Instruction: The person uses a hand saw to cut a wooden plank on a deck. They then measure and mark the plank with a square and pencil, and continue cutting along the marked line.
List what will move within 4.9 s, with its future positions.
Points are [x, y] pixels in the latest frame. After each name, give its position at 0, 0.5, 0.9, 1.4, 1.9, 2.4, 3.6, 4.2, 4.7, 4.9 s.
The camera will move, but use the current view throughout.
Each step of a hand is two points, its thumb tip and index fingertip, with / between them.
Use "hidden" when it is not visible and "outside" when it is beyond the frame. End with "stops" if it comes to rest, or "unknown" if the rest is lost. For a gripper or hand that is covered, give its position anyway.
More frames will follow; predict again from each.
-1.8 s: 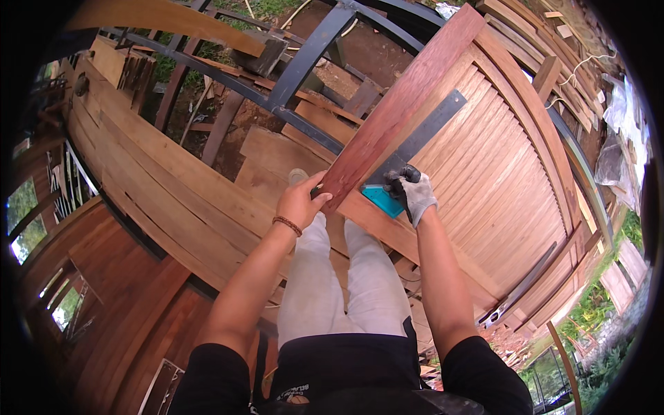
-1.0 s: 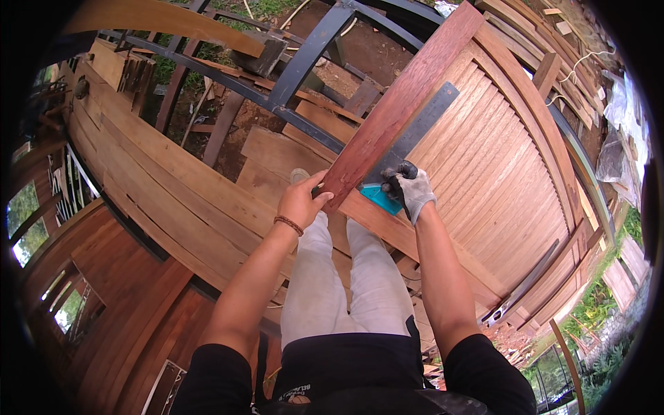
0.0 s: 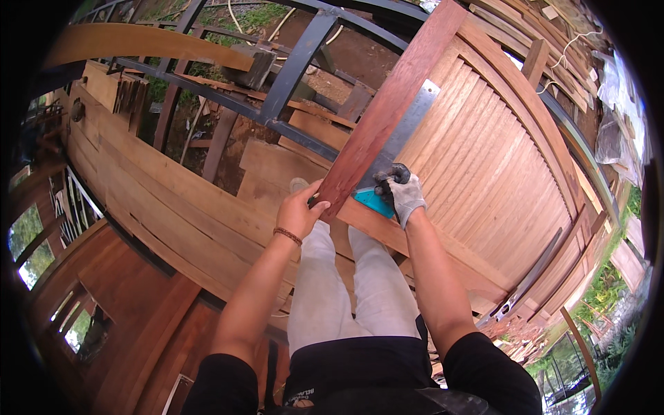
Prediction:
steel try square with turquoise handle: [393, 147] [391, 148] [393, 147] [393, 144] [400, 143] [430, 153] [436, 146] stops
dark green pencil: [312, 200] [313, 200] [312, 201] [311, 201] [309, 200] [288, 196] [315, 191] [325, 193] [308, 195] [306, 194]
left hand: [326, 204]/[323, 179] [326, 204]/[321, 180] [327, 205]/[322, 180] [326, 204]/[322, 179] [324, 206]/[318, 182] [291, 198]/[295, 199] [308, 194]/[312, 190] [321, 194]/[328, 194] [310, 194]/[316, 193] [305, 191]/[312, 192]
right hand: [383, 180]/[384, 172] [382, 180]/[381, 172] [381, 179]/[380, 172] [377, 180]/[378, 178] [389, 180]/[387, 178] [424, 181]/[438, 167] [421, 99]/[433, 81] [413, 103]/[427, 81] [398, 96]/[417, 78] [395, 94]/[414, 78]

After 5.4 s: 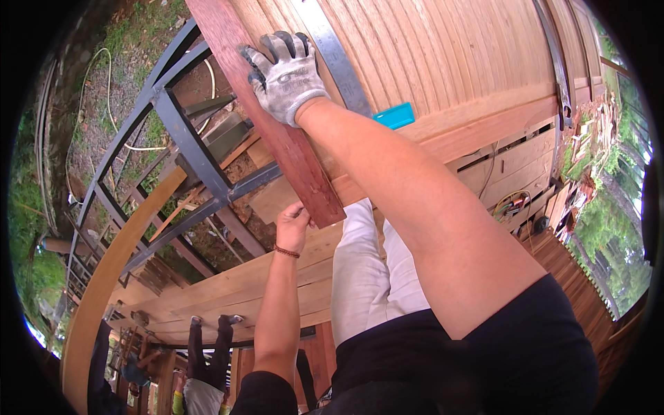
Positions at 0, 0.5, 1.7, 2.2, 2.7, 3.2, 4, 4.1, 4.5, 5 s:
dark green pencil: [308, 207] [304, 209] [306, 217] [314, 205] [306, 206] [312, 219] [307, 222] [283, 205] [192, 65] [195, 21]
left hand: [309, 207]/[314, 203] [310, 210]/[314, 201] [298, 223]/[304, 218] [317, 205]/[320, 198] [313, 205]/[315, 199] [305, 227]/[308, 224] [302, 230]/[303, 226] [279, 214]/[278, 208] [184, 76]/[186, 72] [192, 16]/[198, 13]
right hand: [254, 76]/[246, 47] [255, 76]/[246, 47] [272, 65]/[252, 36] [263, 69]/[253, 39] [260, 72]/[248, 45] [267, 73]/[254, 42] [279, 69]/[259, 44] [280, 75]/[262, 47] [270, 88]/[254, 57] [268, 93]/[252, 61]

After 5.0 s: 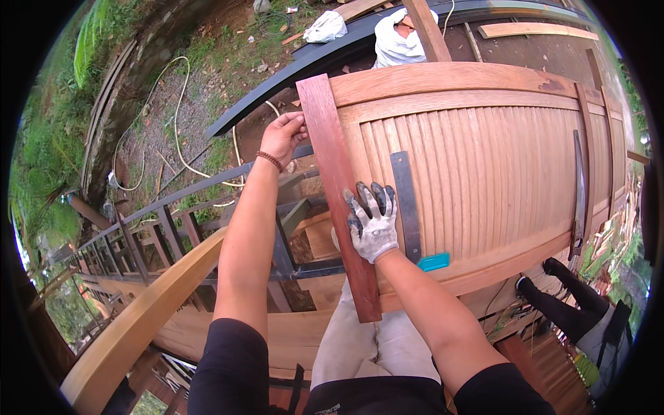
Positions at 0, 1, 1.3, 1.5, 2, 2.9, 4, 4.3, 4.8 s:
dark green pencil: [301, 122] hidden hidden hidden hidden [287, 98] [298, 110] stops
left hand: [300, 117]/[304, 115] [298, 102]/[301, 101] [298, 104]/[301, 103] [297, 104]/[301, 102] [291, 102]/[295, 102] [274, 100]/[276, 99] [295, 102]/[298, 104] stops

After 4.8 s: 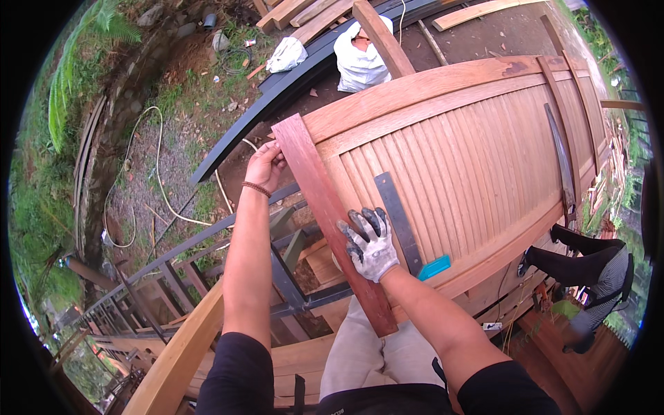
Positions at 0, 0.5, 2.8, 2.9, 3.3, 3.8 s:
reddish-brown wooden plank: [335, 229] [335, 229] [335, 229] [323, 238] [307, 225] [314, 242]
dark green pencil: [278, 154] [266, 141] hidden hidden hidden hidden
left hand: [276, 144]/[279, 141] [256, 144]/[258, 142] [389, 311]/[351, 302] [374, 275]/[331, 269] [328, 268]/[320, 247] [331, 293]/[331, 275]
right hand: [351, 246]/[341, 224] [352, 246]/[342, 224] [432, 309]/[435, 297] [431, 309]/[434, 298] [433, 295]/[436, 290] [427, 296]/[432, 289]

